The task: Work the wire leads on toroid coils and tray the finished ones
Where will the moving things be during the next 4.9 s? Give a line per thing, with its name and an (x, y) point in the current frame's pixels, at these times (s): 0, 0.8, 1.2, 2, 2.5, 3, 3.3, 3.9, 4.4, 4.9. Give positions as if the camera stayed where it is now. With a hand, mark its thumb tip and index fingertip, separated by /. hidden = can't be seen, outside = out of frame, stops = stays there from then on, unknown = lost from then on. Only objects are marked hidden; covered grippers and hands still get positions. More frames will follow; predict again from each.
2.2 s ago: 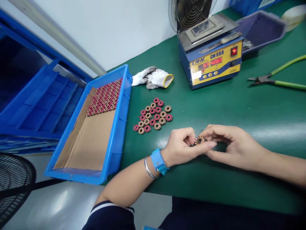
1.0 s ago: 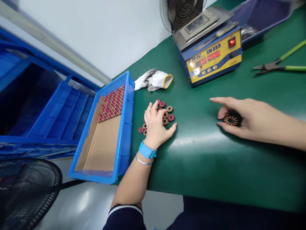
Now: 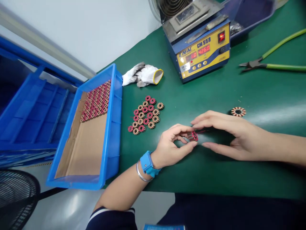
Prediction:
left hand: (199, 144)/(196, 132) (203, 148)/(198, 136) (204, 148)/(198, 135) (202, 146)/(198, 132) (203, 148)/(200, 133) (205, 149)/(197, 133) (202, 145)/(196, 133) (205, 150)/(199, 134) (200, 143)/(202, 136) (199, 142)/(198, 129)
right hand: (206, 145)/(192, 131) (206, 137)/(206, 134) (204, 135)/(210, 139) (199, 140)/(201, 142) (202, 137)/(200, 139) (206, 144)/(201, 147) (205, 140)/(198, 139) (204, 138)/(208, 142) (201, 137)/(203, 140) (199, 137)/(198, 139)

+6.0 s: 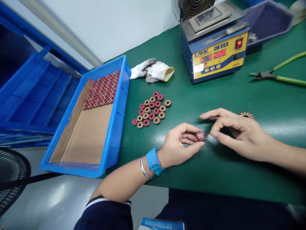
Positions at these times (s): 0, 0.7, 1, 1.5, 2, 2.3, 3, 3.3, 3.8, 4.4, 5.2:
red-wound toroid coil: (201, 137) (200, 133) (200, 133) (200, 133) (200, 136) (200, 136) (199, 135) (199, 135) (198, 136) (194, 143) (189, 141)
left hand: (209, 147)/(200, 134) (203, 140)/(201, 131) (204, 140)/(202, 125) (205, 141)/(200, 128) (209, 144)/(201, 131) (212, 147)/(201, 134) (211, 148)/(198, 131) (209, 144)/(199, 131) (210, 147)/(199, 133) (208, 154)/(201, 146) (207, 145)/(201, 147)
right hand: (211, 133)/(214, 138) (218, 126)/(219, 129) (207, 133)/(205, 136) (207, 136)/(207, 138) (209, 137)/(206, 135) (207, 136)/(207, 139) (215, 138)/(202, 137) (215, 137)/(202, 137) (210, 139)/(205, 142) (211, 147)/(207, 148) (216, 141)/(214, 145)

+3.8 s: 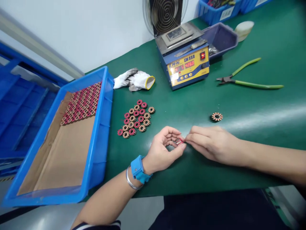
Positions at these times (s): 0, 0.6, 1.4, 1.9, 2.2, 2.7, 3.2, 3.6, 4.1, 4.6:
red-wound toroid coil: (180, 140) (178, 147) (173, 146) (172, 145) (172, 144) (169, 142) (168, 141) (168, 141) (170, 143) (169, 144)
left hand: (191, 149)/(181, 136) (190, 156)/(184, 148) (188, 147)/(184, 149) (188, 144)/(182, 146) (187, 142)/(181, 145) (186, 140)/(179, 142) (184, 138)/(178, 141) (184, 138)/(178, 141) (186, 141)/(180, 145) (185, 151)/(184, 155)
right hand: (190, 141)/(187, 144) (192, 148)/(190, 150) (194, 142)/(194, 146) (188, 144)/(188, 149) (187, 143)/(186, 145) (186, 136)/(183, 138) (187, 141)/(176, 139) (187, 143)/(176, 140) (187, 141)/(180, 142) (183, 147)/(194, 154)

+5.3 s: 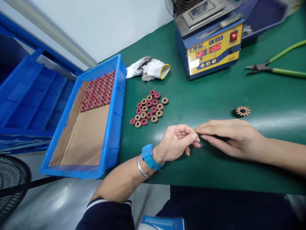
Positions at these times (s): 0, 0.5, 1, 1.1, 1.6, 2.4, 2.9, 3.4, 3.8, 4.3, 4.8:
red-wound toroid coil: (184, 137) (185, 138) (188, 142) (190, 143) (196, 148) hidden hidden hidden hidden hidden hidden
left hand: (206, 135)/(196, 140) (211, 138)/(198, 143) (207, 143)/(200, 147) (204, 148)/(203, 153) (215, 140)/(198, 145) (211, 145)/(198, 148) (213, 144)/(199, 148) (213, 146)/(199, 149) (201, 143)/(198, 147) (201, 144)/(200, 147) (202, 145)/(199, 149)
right hand: (205, 137)/(195, 136) (217, 142)/(199, 143) (211, 142)/(208, 148) (205, 143)/(213, 150) (217, 146)/(202, 145) (214, 146)/(205, 149) (215, 147)/(203, 149) (213, 147)/(204, 150) (203, 138)/(207, 146) (201, 137)/(207, 147) (202, 137)/(210, 148)

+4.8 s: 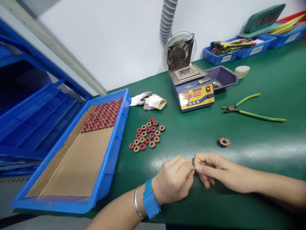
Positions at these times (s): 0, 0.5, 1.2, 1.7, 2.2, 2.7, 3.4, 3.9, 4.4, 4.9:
red-wound toroid coil: hidden hidden (184, 160) (187, 158) (185, 153) (186, 154) (192, 160) (200, 160) (238, 150) (238, 150)
copper-wound toroid coil: (136, 148) (136, 148) (136, 148) (136, 148) (136, 148) (136, 148) (136, 148) (136, 148) (137, 149) (145, 148)
left hand: (195, 173)/(193, 177) (194, 158)/(187, 164) (188, 164)/(185, 149) (194, 157)/(185, 150) (188, 153)/(183, 143) (192, 160)/(182, 144) (197, 167)/(190, 148) (166, 142)/(160, 130) (143, 153)/(133, 133) (142, 145)/(140, 134)
right hand: (194, 165)/(202, 176) (204, 157)/(210, 166) (194, 163)/(194, 170) (199, 156)/(205, 164) (198, 151)/(203, 159) (199, 146)/(202, 155) (201, 159)/(199, 154) (195, 159)/(182, 147) (195, 185)/(182, 183) (193, 163)/(187, 147)

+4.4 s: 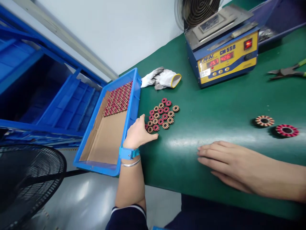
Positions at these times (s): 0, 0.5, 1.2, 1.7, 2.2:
copper-wound toroid coil: (150, 130) (157, 129) (175, 129) (206, 146) (215, 143)
left hand: (156, 134)/(145, 115) (155, 126)/(152, 116) (182, 135)/(174, 113) (220, 148)/(196, 153) (197, 135)/(186, 146)
right hand: (212, 166)/(198, 163) (212, 144)/(205, 128) (209, 151)/(202, 135) (211, 150)/(206, 148) (217, 145)/(216, 144)

